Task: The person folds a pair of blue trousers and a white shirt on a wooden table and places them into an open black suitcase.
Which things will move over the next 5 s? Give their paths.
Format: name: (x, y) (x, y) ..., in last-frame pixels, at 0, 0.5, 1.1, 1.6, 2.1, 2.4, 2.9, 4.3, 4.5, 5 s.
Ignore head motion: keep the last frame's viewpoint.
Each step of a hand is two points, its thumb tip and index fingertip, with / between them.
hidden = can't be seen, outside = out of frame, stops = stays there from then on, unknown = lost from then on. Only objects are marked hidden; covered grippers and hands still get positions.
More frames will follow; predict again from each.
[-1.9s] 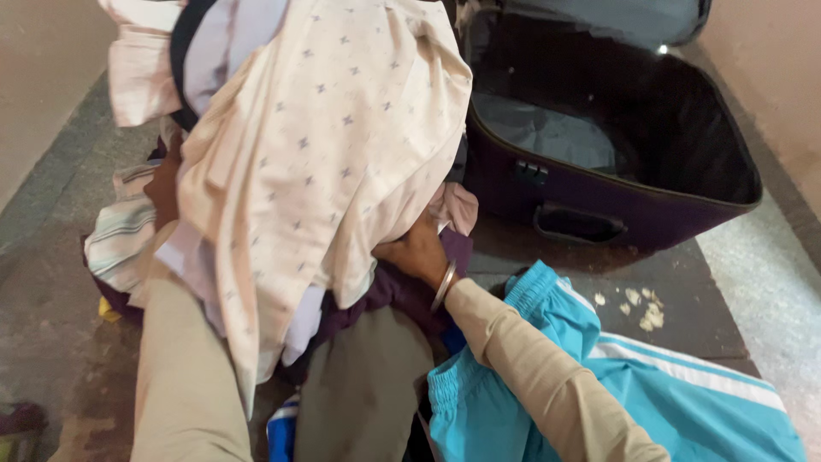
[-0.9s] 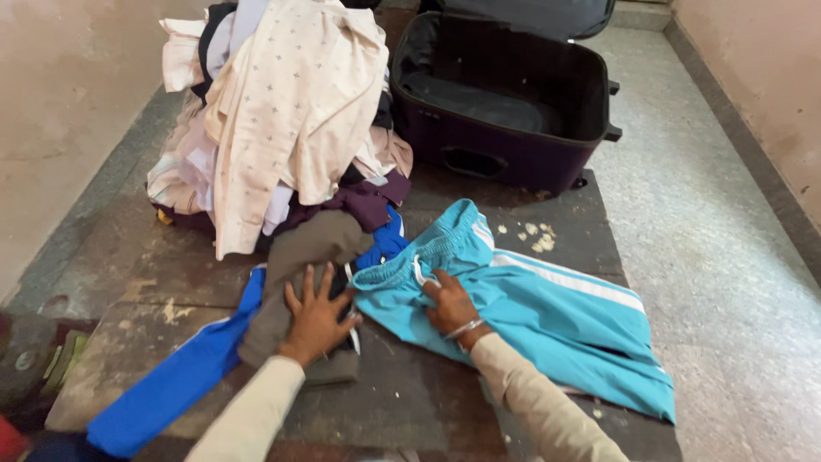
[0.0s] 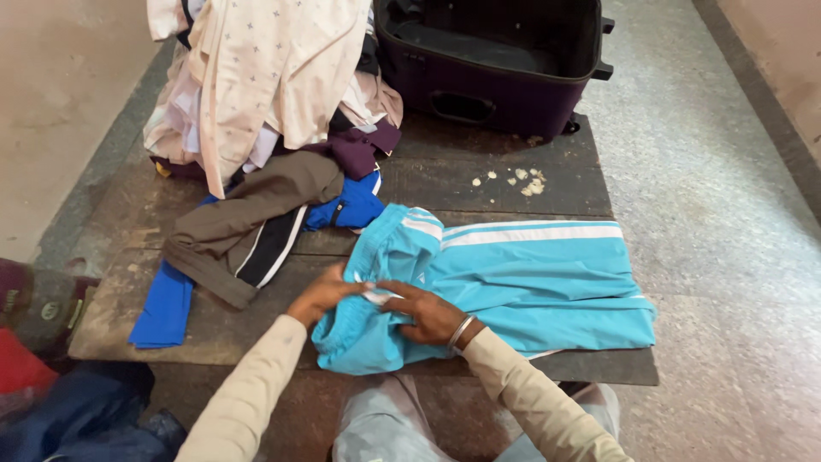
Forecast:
turquoise track trousers with white stripes: (488, 289) (445, 287) (445, 280) (445, 280) (445, 280) (445, 280) (454, 267) (404, 270) (408, 280) (393, 293)
brown trousers with black and white stripe: (246, 225) (246, 225) (210, 215) (224, 209) (206, 215) (194, 198) (200, 206) stops
royal blue track garment: (344, 205) (344, 205) (285, 191) (346, 187) (295, 187) (280, 180) (269, 187) stops
left hand: (365, 278)/(366, 267) (293, 249)/(269, 230) (283, 201)/(258, 191) (314, 190)/(310, 192) (277, 188)/(267, 181) (274, 180)/(255, 167) (327, 207)/(308, 192) (192, 321)/(190, 309) (190, 305)/(194, 297) (196, 342)/(190, 336)
right hand: (407, 327)/(381, 301) (538, 316)/(558, 266) (551, 320)/(566, 271) (537, 315)/(549, 268) (541, 306)/(542, 271) (537, 301)/(539, 268) (537, 297)/(549, 254) (713, 310)/(719, 318) (699, 288)/(702, 302) (647, 380)/(644, 369)

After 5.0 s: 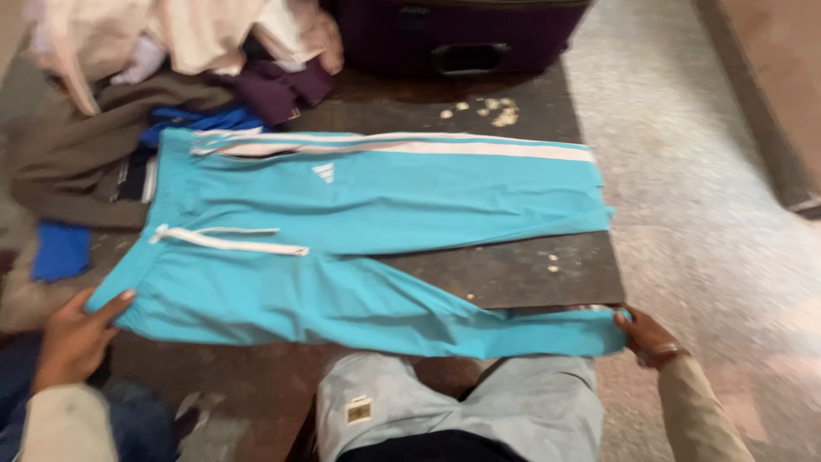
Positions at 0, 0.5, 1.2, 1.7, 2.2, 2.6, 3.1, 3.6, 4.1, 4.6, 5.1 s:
turquoise track trousers with white stripes: (353, 237) (364, 235) (355, 249) (357, 212) (351, 225) (365, 205) (373, 204) (351, 252) (344, 261) (351, 244) (370, 226)
left hand: (128, 299)/(119, 293) (108, 300)/(95, 297) (147, 277)/(135, 279) (179, 207)/(166, 211) unknown
right hand: (604, 313)/(601, 303) (669, 240)/(668, 248) (652, 320)/(655, 302) (660, 185)/(651, 185) (615, 212)/(619, 207) (629, 222)/(619, 212) (599, 225)/(600, 220) (619, 248)/(622, 259) (624, 256)/(626, 245) (617, 203)/(621, 203) (647, 182)/(645, 184)

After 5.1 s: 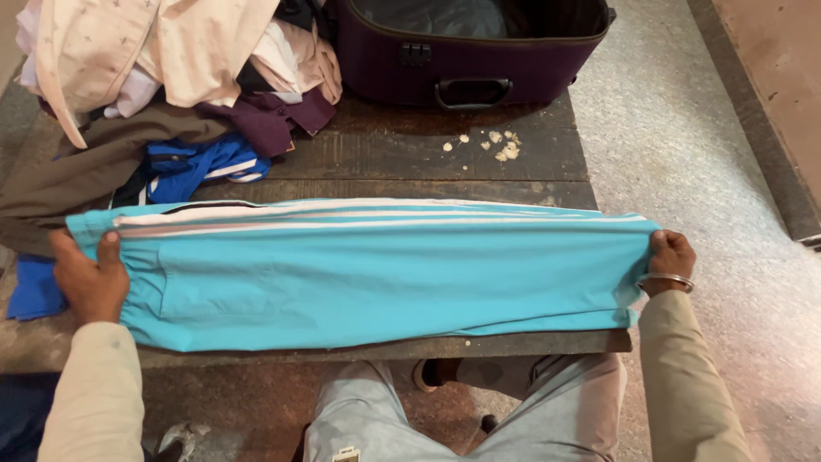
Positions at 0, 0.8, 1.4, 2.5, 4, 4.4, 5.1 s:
turquoise track trousers with white stripes: (372, 276) (335, 284) (322, 279) (315, 278) (347, 275) (357, 287) (359, 279)
left hand: (120, 236)/(93, 244) (399, 261)/(379, 231) (431, 240)/(457, 235) (504, 279)/(471, 244) (452, 264)/(418, 216) (470, 355)/(437, 293) (431, 239)/(408, 215)
right hand: (655, 229)/(653, 230) (619, 267)/(605, 279) (489, 269)/(493, 242) (519, 264)/(537, 249) (490, 286)/(501, 257) (423, 282)/(413, 248) (496, 284)/(528, 255)

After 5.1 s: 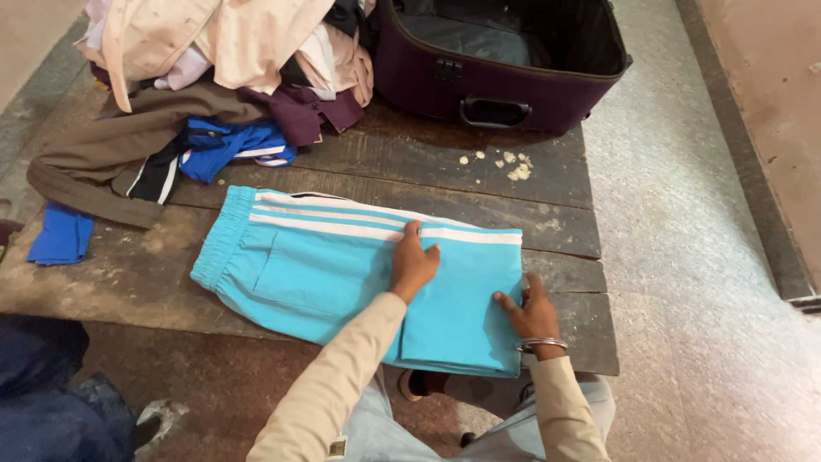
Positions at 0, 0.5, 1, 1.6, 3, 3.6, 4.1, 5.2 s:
turquoise track trousers with white stripes: (366, 276) (371, 276) (401, 280) (387, 286) (418, 301) (410, 305) (403, 292) (429, 300)
left hand: (440, 245)/(420, 220) (458, 291)/(440, 249) (434, 241)/(455, 228) (379, 279)/(377, 249) (429, 333)/(419, 285) (368, 304)/(353, 251) (327, 291)/(326, 259) (354, 269)/(372, 263)
right hand: (497, 296)/(530, 273) (498, 298)/(520, 275) (467, 237)/(484, 191) (438, 256)/(455, 230) (477, 292)/(500, 271) (416, 274)/(415, 255) (373, 274)/(410, 226) (380, 269)/(386, 252)

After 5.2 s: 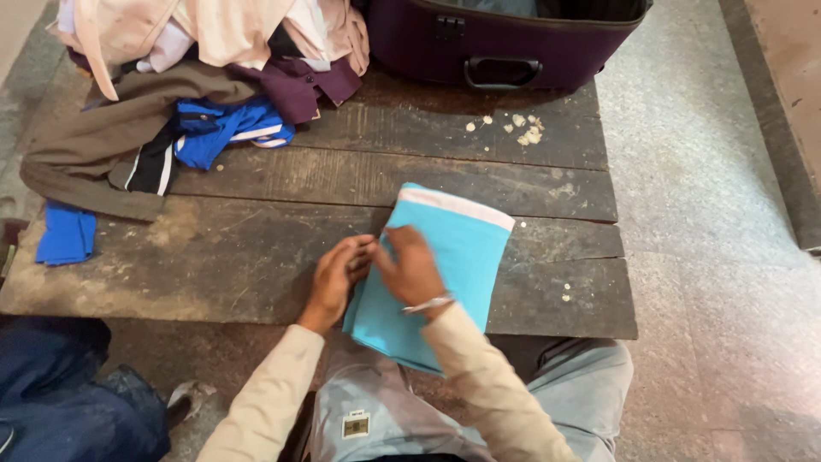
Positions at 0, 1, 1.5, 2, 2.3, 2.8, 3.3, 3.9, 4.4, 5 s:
turquoise track trousers with white stripes: (436, 276) (495, 262) (602, 11) outside outside outside outside outside outside outside
left hand: (358, 248)/(376, 241) (433, 255)/(424, 226) (486, 174)/(496, 154) outside outside outside outside (396, 31)/(396, 22) outside outside
right hand: (384, 247)/(390, 230) (508, 244)/(517, 214) (573, 108)/(586, 56) unknown

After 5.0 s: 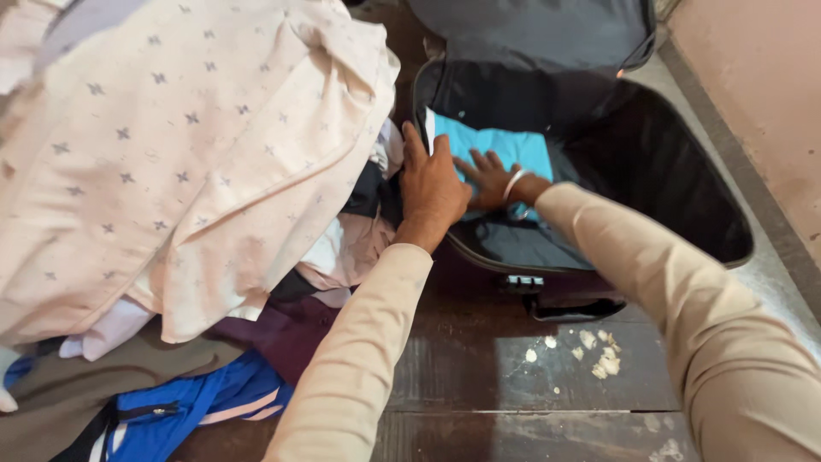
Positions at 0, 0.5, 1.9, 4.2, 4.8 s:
turquoise track trousers with white stripes: (494, 160) (586, 283) (586, 283) hidden hidden
cream patterned shirt: (192, 160) (192, 160) outside hidden (398, 390)
left hand: (463, 184)/(443, 135) (390, 183)/(377, 156) outside unknown
right hand: (463, 202)/(453, 156) (547, 302)/(550, 274) outside outside outside

